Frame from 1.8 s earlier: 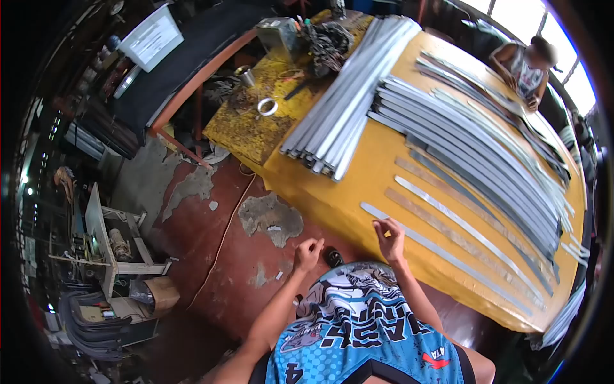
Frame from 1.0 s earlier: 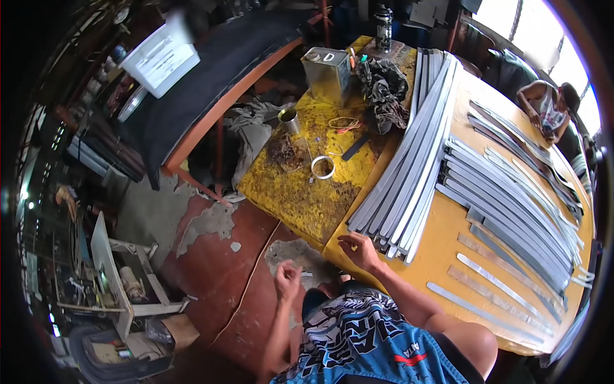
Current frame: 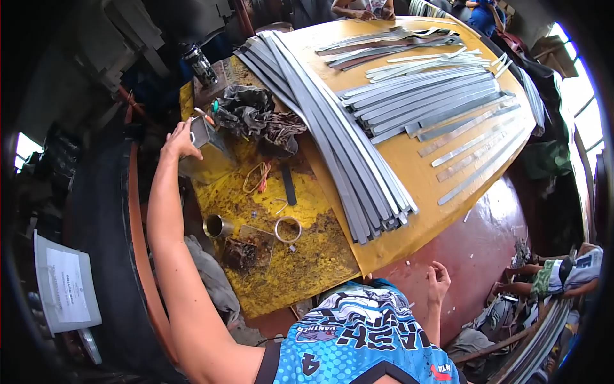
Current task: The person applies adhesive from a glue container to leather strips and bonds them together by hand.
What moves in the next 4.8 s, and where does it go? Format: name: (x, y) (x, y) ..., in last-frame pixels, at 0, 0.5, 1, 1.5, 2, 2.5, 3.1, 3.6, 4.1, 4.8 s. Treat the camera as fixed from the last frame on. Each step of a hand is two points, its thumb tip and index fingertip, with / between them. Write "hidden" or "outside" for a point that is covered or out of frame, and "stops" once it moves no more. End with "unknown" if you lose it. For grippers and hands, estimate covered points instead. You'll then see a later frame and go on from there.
rectangular metal glue can: (204, 149) (187, 132) (286, 228) (323, 267) (342, 281) (340, 296) (353, 224) (376, 193) (339, 174) (334, 193)
round metal can cap: hidden hidden hidden hidden hidden hidden (452, 250) (463, 206) (462, 189) (433, 178)
left hand: (198, 160)/(188, 117) (173, 135)/(154, 92) (302, 246)/(247, 182) (365, 289)/(321, 285) (369, 327)/(355, 313) (342, 333)/(354, 299) (361, 274)/(380, 240) (401, 232)/(414, 194) (360, 188)/(357, 163) (370, 188)/(365, 158)
right hand: (430, 267)/(432, 262) (441, 260)/(443, 254) (376, 264)/(370, 249) (361, 292)/(354, 264) (366, 312)/(388, 251) (366, 340)/(382, 289) (449, 266)/(450, 236) (461, 218)/(458, 198) (459, 206)/(462, 181) (432, 188)/(430, 171)

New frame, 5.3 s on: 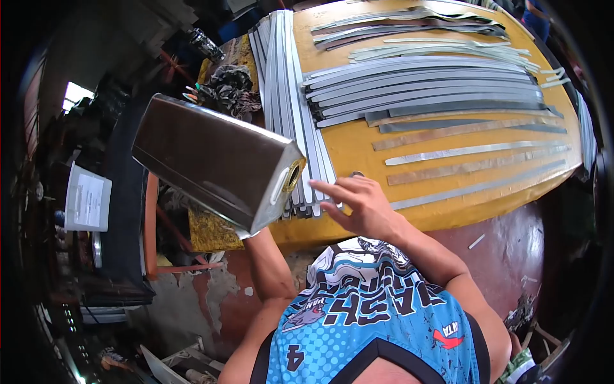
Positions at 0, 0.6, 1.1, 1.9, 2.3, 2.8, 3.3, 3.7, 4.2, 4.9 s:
rectangular metal glue can: (219, 163) hidden hidden hidden hidden hidden hidden hidden hidden (372, 146)
right hand: (325, 205)/(314, 181) (314, 221)/(300, 192) (314, 208)/(299, 172) (291, 211)/(257, 165) (302, 198)/(282, 167) (320, 190)/(310, 173) (347, 197)/(331, 163) (358, 221)/(338, 197) (450, 167)/(457, 156) (427, 162)/(446, 151)

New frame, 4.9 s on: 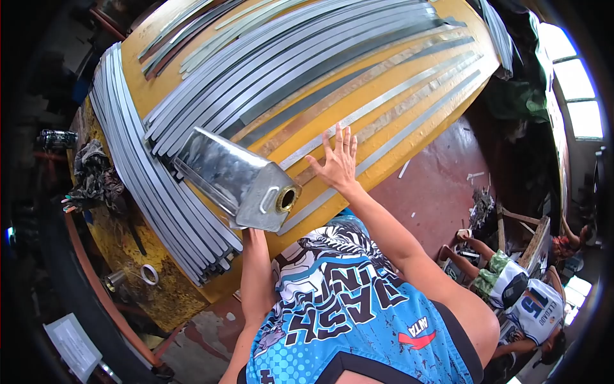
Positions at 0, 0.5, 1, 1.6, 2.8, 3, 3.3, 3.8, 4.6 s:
rectangular metal glue can: (236, 180) (238, 180) (232, 185) (209, 197) (150, 260) (143, 264) (141, 253) (152, 261) (152, 261)
left hand: (229, 188)/(250, 167) (225, 189)/(244, 167) (218, 191)/(237, 167) (191, 211)/(201, 183) (151, 274)/(150, 245) (146, 277)/(147, 247) (145, 267)/(150, 241) (163, 271)/(166, 266) (267, 211)/(263, 201)
right hand: (307, 158)/(326, 132) (313, 154)/(322, 136) (309, 162)/(311, 147) (288, 236)/(271, 208) (200, 261)/(198, 250) (188, 260)/(187, 249) (180, 244)/(181, 241) (191, 242)/(183, 241) (268, 190)/(265, 175)

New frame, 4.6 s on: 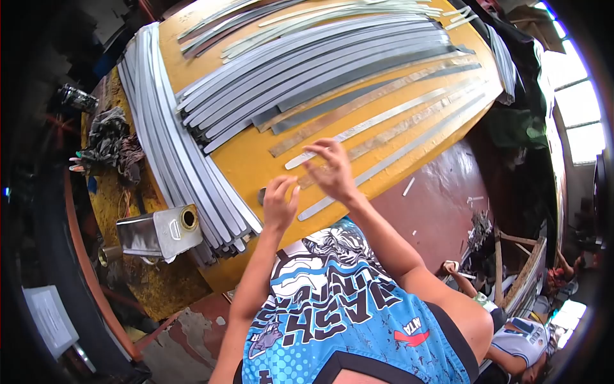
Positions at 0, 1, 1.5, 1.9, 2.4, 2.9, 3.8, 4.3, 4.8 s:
left hand: (297, 190)/(294, 179) (326, 162)/(323, 146) (326, 163)/(323, 147) (324, 163)/(323, 147) (321, 161)/(320, 147) (293, 204)/(284, 191) (296, 209)/(289, 196) (300, 195)/(297, 183) (308, 168)/(308, 153)
right hand: (306, 164)/(306, 149) (332, 155)/(336, 141) (330, 155)/(331, 140) unknown

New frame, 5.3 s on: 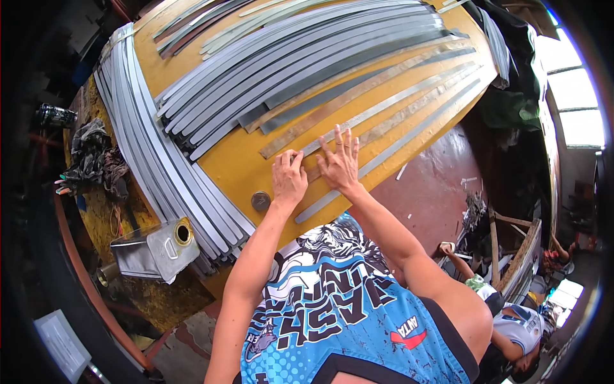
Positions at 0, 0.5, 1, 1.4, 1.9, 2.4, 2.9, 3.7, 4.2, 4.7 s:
left hand: (301, 169)/(301, 153) (301, 169)/(301, 153) (302, 169)/(301, 153) (301, 167)/(301, 152) (299, 166)/(300, 154) (274, 208)/(266, 194) (281, 217)/(273, 205) (286, 187)/(282, 172) (290, 181)/(285, 163) unknown

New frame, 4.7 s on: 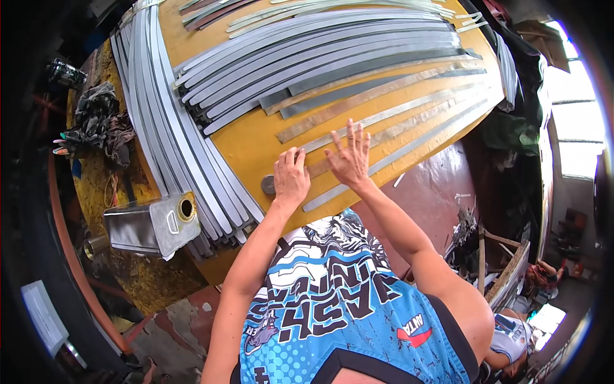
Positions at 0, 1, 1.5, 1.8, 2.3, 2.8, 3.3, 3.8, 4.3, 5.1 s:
right hand: (325, 154)/(330, 134) (321, 153)/(327, 136) (323, 152)/(325, 139) (326, 152)/(327, 137) (310, 157)/(309, 144) (274, 161)/(266, 151) (206, 206)/(195, 206) (216, 211)/(197, 208) (347, 166)/(332, 154) (369, 132)/(372, 118)

